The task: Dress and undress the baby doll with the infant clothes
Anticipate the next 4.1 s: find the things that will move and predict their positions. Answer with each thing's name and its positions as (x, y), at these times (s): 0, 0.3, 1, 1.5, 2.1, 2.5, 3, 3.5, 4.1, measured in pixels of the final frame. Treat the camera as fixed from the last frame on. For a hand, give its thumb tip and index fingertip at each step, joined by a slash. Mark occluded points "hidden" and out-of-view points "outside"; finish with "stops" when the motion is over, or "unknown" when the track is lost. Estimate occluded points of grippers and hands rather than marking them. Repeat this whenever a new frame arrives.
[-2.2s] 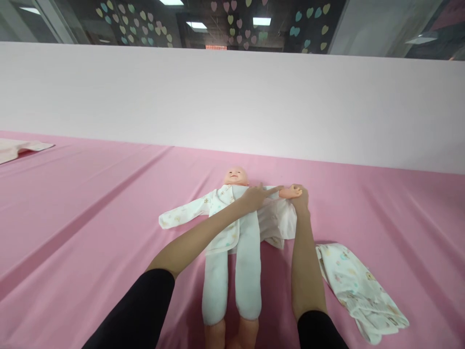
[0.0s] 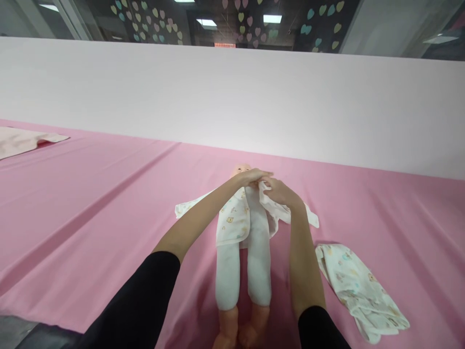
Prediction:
white printed long-sleeved baby shirt: (238, 208) (243, 207) (243, 211) (246, 212) (246, 212) (248, 212) (249, 209) (216, 207) (213, 207)
left hand: (268, 176)/(269, 182) (251, 180)/(253, 181) (243, 202)/(235, 187) (238, 258)/(234, 224) outside/(205, 324) (241, 213)/(245, 204) (250, 193)/(246, 191) (194, 198)/(197, 198) (212, 227)/(211, 235)
right hand: (267, 192)/(256, 182) (260, 205)/(256, 203) (254, 208)/(256, 205) (251, 259)/(248, 259) outside (259, 218)/(254, 217) (250, 190)/(252, 191) (299, 201)/(299, 197) (319, 348)/(314, 332)

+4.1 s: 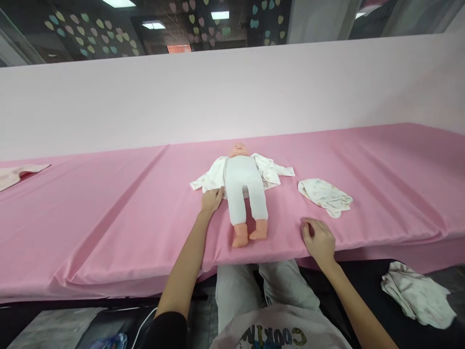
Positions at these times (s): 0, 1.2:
left hand: (222, 188)/(222, 196) (229, 188)/(232, 197)

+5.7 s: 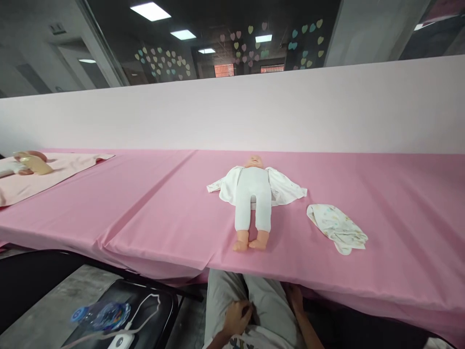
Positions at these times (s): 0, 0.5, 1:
right hand: (285, 281)/(283, 289) (289, 286)/(282, 290) (283, 299)/(274, 299)

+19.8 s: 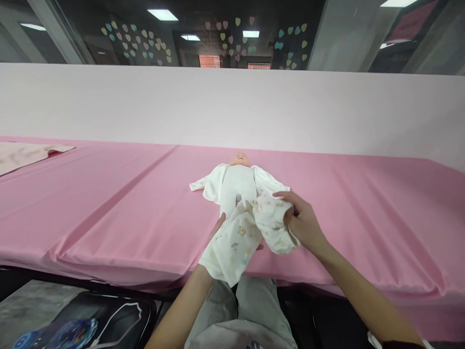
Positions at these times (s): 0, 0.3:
white printed baby pants: (251, 232) (285, 175)
left hand: (232, 217)/(246, 208) (251, 218)/(245, 197)
right hand: (280, 212)/(272, 199) (304, 142)/(304, 121)

